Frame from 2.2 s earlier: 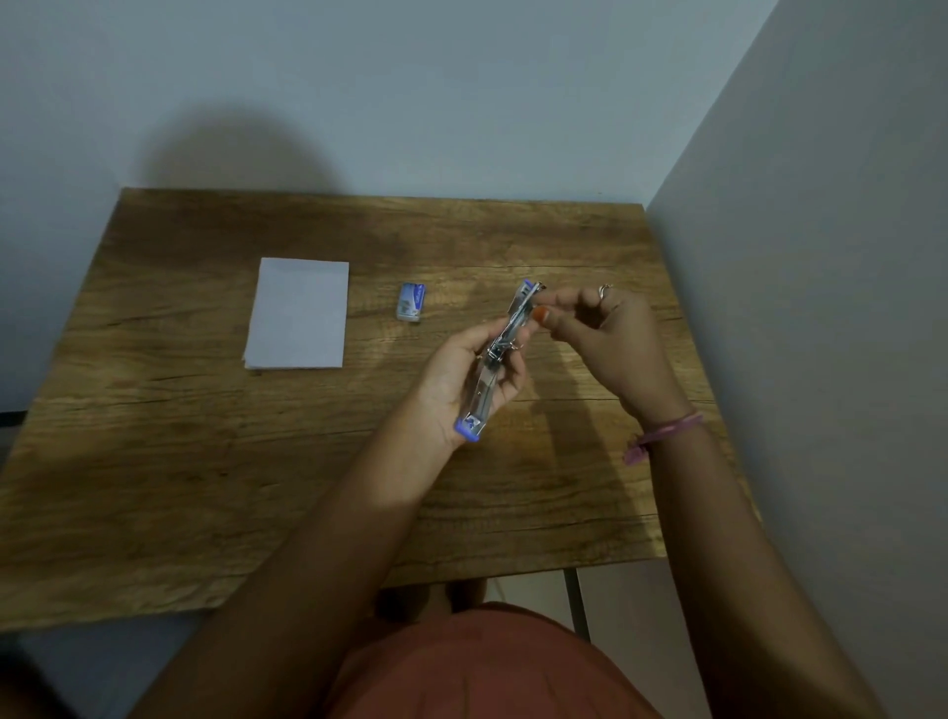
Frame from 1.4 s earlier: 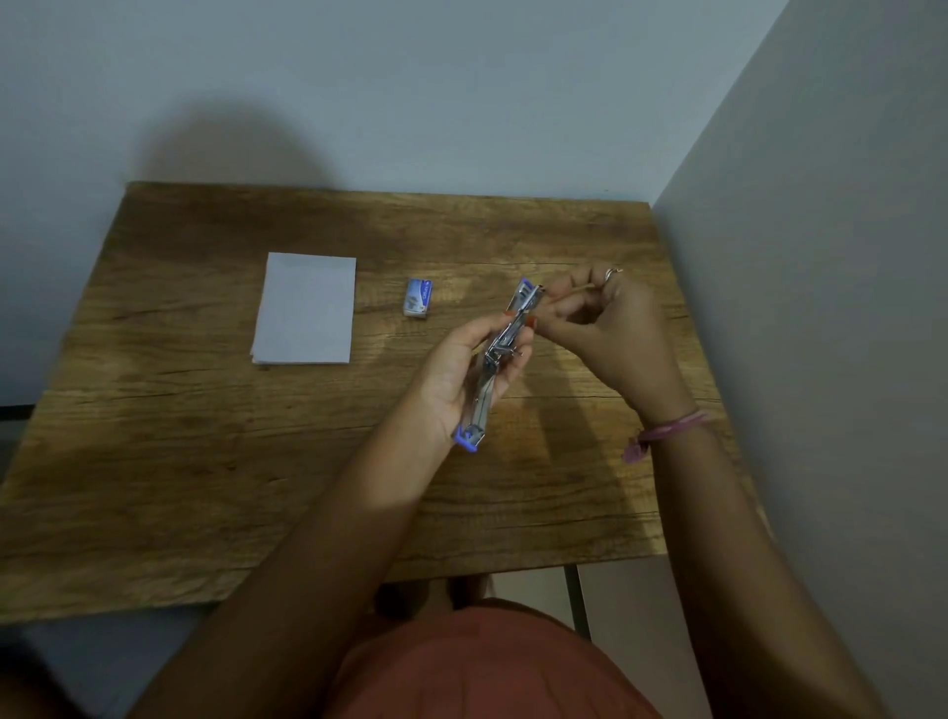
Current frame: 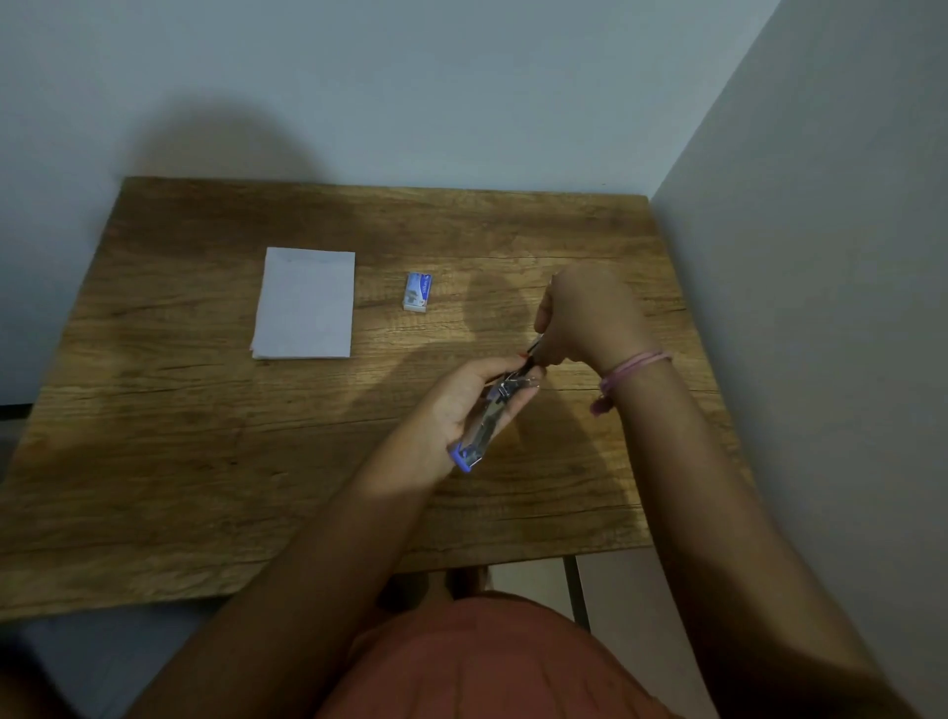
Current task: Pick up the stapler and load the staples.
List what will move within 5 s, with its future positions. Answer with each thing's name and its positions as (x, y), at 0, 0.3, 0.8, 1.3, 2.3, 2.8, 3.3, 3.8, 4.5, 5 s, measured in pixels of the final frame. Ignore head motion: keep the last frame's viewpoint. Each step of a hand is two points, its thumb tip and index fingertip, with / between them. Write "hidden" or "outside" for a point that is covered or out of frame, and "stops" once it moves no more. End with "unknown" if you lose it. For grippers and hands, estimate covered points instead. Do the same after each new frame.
blue and silver stapler: (502, 391) (495, 383) (483, 372) (480, 370) (487, 370) (485, 366) (485, 362) (491, 349) (486, 351) (475, 349)
left hand: (531, 366)/(536, 373) (521, 356)/(536, 364) (505, 341)/(525, 347) (500, 340)/(522, 348) (509, 341)/(530, 345) (503, 336)/(525, 337) (496, 333)/(516, 340) (502, 317)/(518, 320) (494, 312)/(509, 316) (487, 319)/(510, 320)
right hand: (533, 353)/(544, 327) (542, 350)/(551, 327) (568, 327)/(527, 321) (555, 323)/(521, 326) (490, 387)/(540, 308) (495, 345)/(522, 301) (485, 338)/(482, 314) (508, 312)/(510, 285) (495, 306)/(479, 294) (484, 316)/(493, 286)

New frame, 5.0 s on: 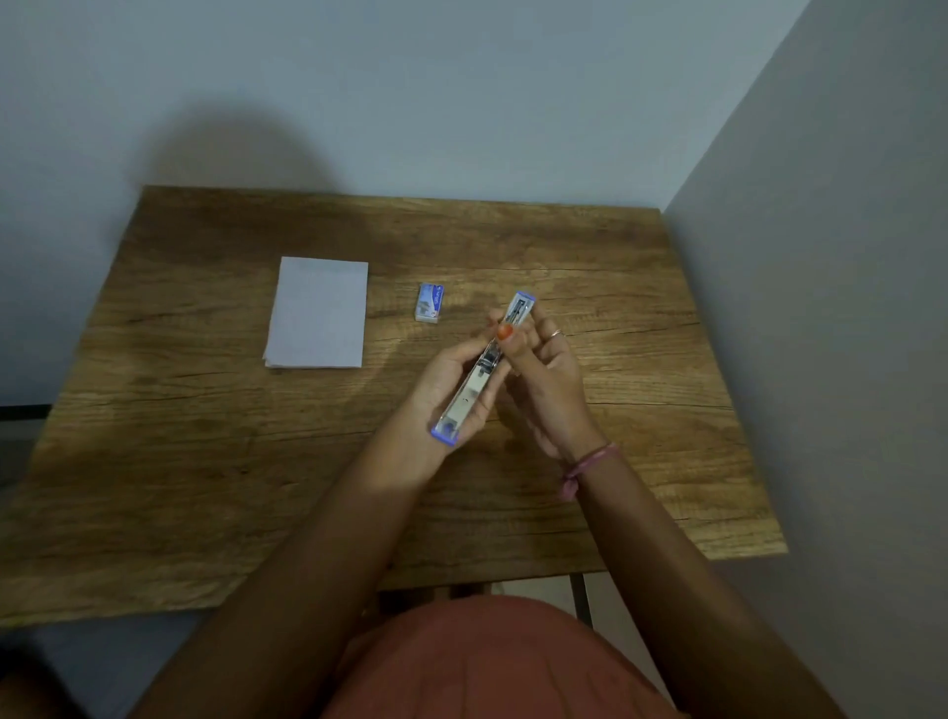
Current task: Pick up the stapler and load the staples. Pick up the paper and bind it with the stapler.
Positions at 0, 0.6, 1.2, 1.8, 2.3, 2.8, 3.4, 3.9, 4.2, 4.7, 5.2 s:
blue and silver stapler: (487, 362) (494, 341) (481, 338) (499, 339) (508, 340) (509, 335) (528, 351) (528, 356) (521, 352) (508, 336) (489, 307)
left hand: (500, 332)/(523, 333) (485, 402)/(484, 363) (493, 351)/(465, 300) (510, 350)/(507, 324) (515, 360)/(509, 333) (515, 375)/(507, 341) (521, 380)/(514, 336) (514, 386)/(514, 363) (508, 381)/(507, 361) (411, 384)/(410, 359) (310, 357)/(289, 322)
right hand: (497, 330)/(507, 299) (519, 313)/(547, 285) (508, 318)/(536, 303) (515, 325)/(546, 305) (532, 314)/(550, 291) (540, 319)/(522, 304) (527, 323)/(507, 322) (526, 329)/(517, 321) (520, 324)/(512, 321) (493, 309)/(500, 315) (464, 303)/(499, 301)

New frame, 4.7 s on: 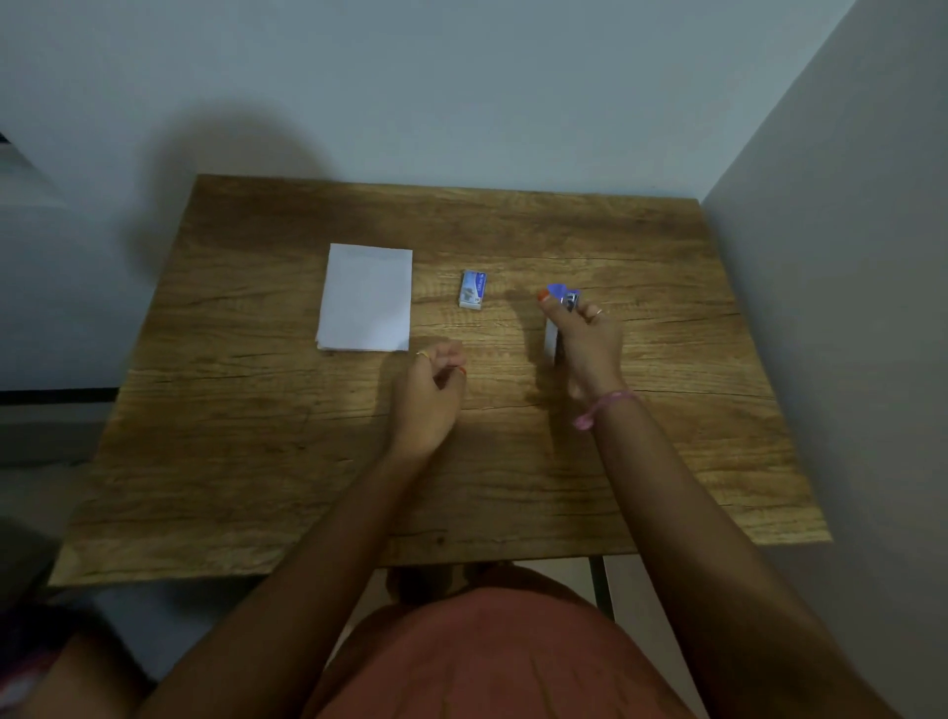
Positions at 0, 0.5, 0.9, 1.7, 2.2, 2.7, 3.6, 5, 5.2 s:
blue and silver stapler: (557, 320) (532, 294) (533, 299) (535, 310) (535, 310) (538, 302) (638, 257) (661, 220) (658, 217)
stack of white paper: (366, 298) (366, 298) (366, 296) (385, 269) (423, 207) (472, 206) (576, 140) (626, 83) (618, 76)
left hand: (460, 366)/(458, 342) (362, 339)/(343, 305) (346, 318)/(317, 315) (371, 299)/(320, 278) (423, 255)/(413, 210) (461, 253)/(469, 206) (589, 229)/(574, 144) (678, 193)/(639, 154) (683, 187)/(647, 161)
right hand: (541, 294)/(548, 301) (508, 290)/(541, 289) (474, 283)/(495, 273) (417, 290)/(420, 288) (536, 236)/(528, 246) (531, 316)/(539, 312) (657, 206)/(605, 231) (656, 179)/(637, 189) (655, 177)/(636, 190)

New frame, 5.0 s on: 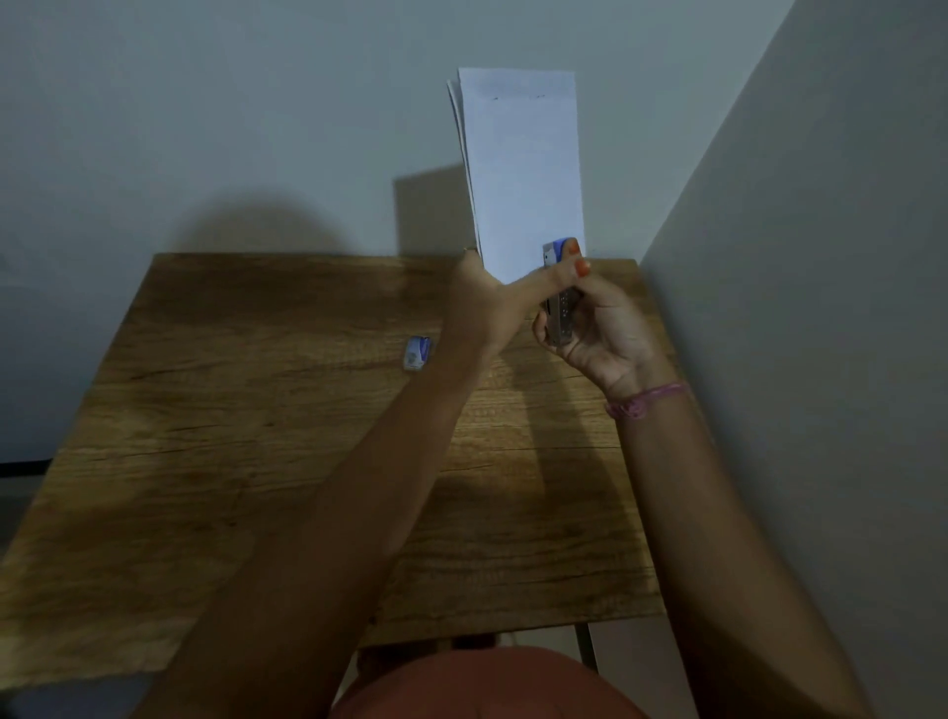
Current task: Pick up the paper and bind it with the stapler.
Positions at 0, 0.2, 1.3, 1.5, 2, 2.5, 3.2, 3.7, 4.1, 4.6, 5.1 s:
blue and silver stapler: (560, 293) (556, 292) (549, 280) (530, 285) (524, 285) (523, 287) (514, 289) (503, 337) (489, 369) (494, 384) (494, 384)
stack of white paper: (523, 175) (514, 170) (498, 172) (507, 167) (507, 170) (504, 176) (490, 179) (418, 207) (417, 239) (436, 254) (442, 282)
left hand: (571, 270)/(539, 235) (574, 265)/(546, 241) (486, 230)/(478, 226) (493, 231)/(488, 225) (490, 226)/(484, 221) (535, 248)/(526, 245) (479, 220)/(472, 211) (406, 238)/(404, 225) (391, 263)/(394, 245) (403, 270)/(410, 252) (401, 278)/(418, 263)
right hand: (555, 257)/(542, 264) (552, 255)/(541, 265) (547, 232)/(526, 253) (529, 239)/(511, 262) (517, 241)/(507, 264) (512, 251)/(503, 256) (501, 248)/(497, 275) (487, 339)/(506, 344) (471, 370)/(499, 364) (472, 257)/(466, 259) (484, 278)/(473, 266)

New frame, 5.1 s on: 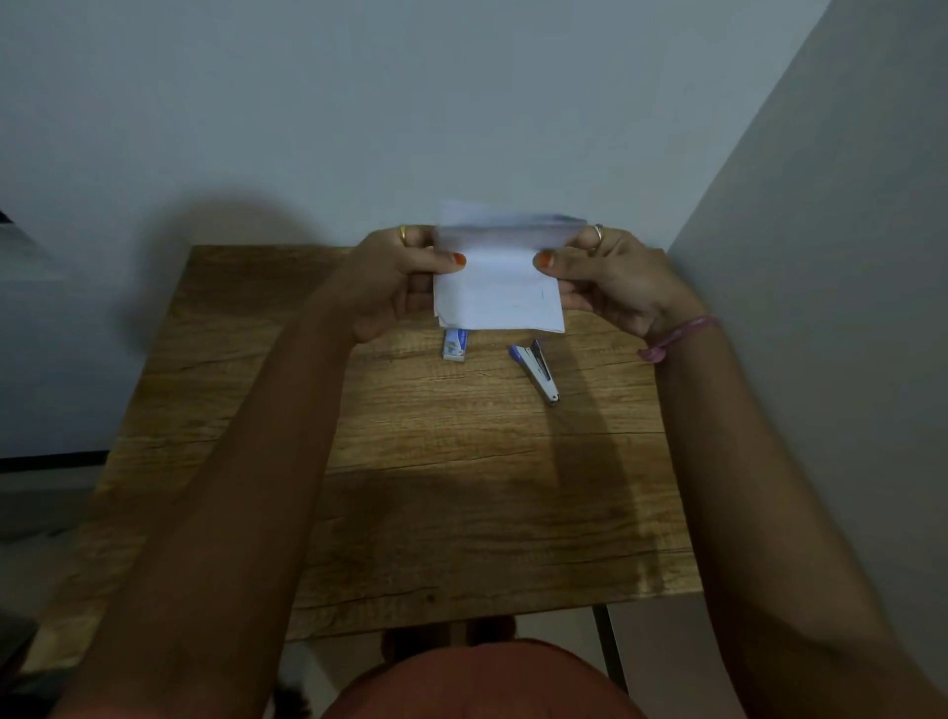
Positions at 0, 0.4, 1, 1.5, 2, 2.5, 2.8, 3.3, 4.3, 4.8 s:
stack of white paper: (501, 270) (502, 257) (505, 236) (512, 211) (543, 215) (548, 198) (575, 157) (543, 182) (547, 167) (456, 189)
left hand: (459, 266)/(476, 251) (451, 238)/(470, 209) (536, 272)/(535, 273) (523, 280)/(517, 267) (516, 277)/(505, 262) (498, 246)/(498, 230) (506, 211)/(507, 212) (522, 243)/(516, 248) (516, 220)/(507, 225) (432, 236)/(424, 239)
right hand: (540, 265)/(534, 253) (550, 247)/(533, 237) (574, 230)/(545, 215) (568, 235)/(551, 231) (556, 265)/(568, 277) (556, 272)/(559, 262) (551, 232)/(571, 234) (528, 261)/(545, 260) (568, 199)/(575, 204) (621, 236)/(605, 239)

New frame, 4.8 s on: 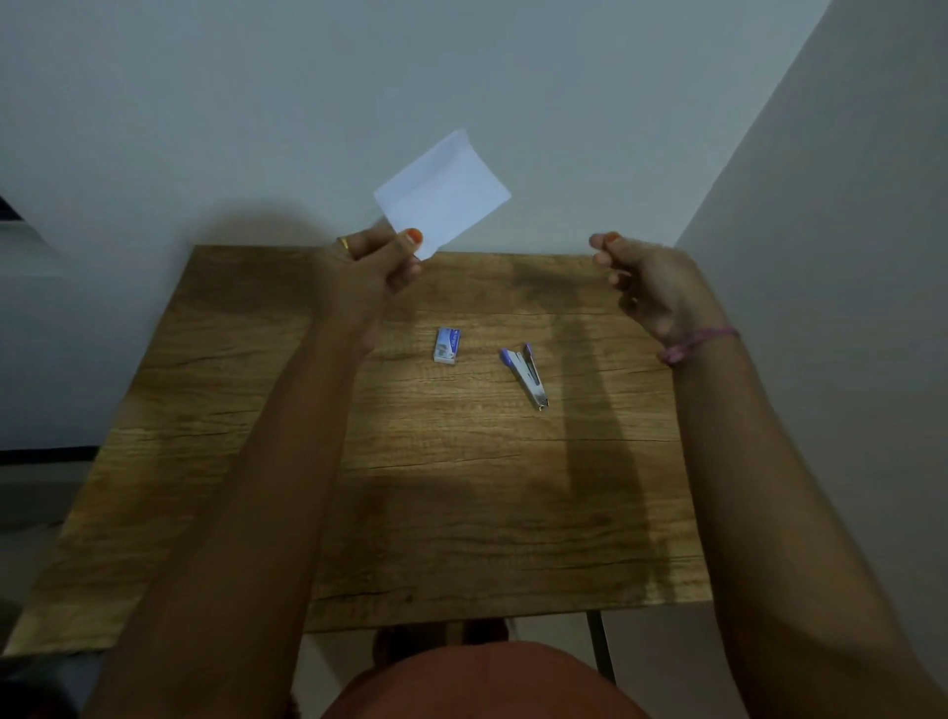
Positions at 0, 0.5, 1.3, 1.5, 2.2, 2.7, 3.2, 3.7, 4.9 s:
blue and silver stapler: (526, 375) (522, 358) (524, 267) (519, 260) (520, 251) (524, 249) (516, 245) (514, 260) (535, 253)
stack of white paper: (441, 193) (464, 212) (488, 192) (494, 188) (505, 186) (510, 179) (496, 176) (500, 190) (500, 181)
left hand: (418, 238)/(409, 240) (430, 250)/(386, 210) (488, 230)/(461, 201) (490, 226)/(466, 191) (497, 226)/(478, 178) (511, 241)/(418, 160) (526, 217)/(519, 209) (524, 229)/(521, 228) (496, 223)/(506, 230)
right hand: (608, 243)/(592, 245) (513, 364)/(527, 362) (527, 225)/(500, 251) (524, 218)/(492, 243) (525, 213)/(499, 233) (525, 211)/(501, 221) (504, 218)/(493, 224) (500, 228)/(496, 243) (542, 200)/(508, 219)

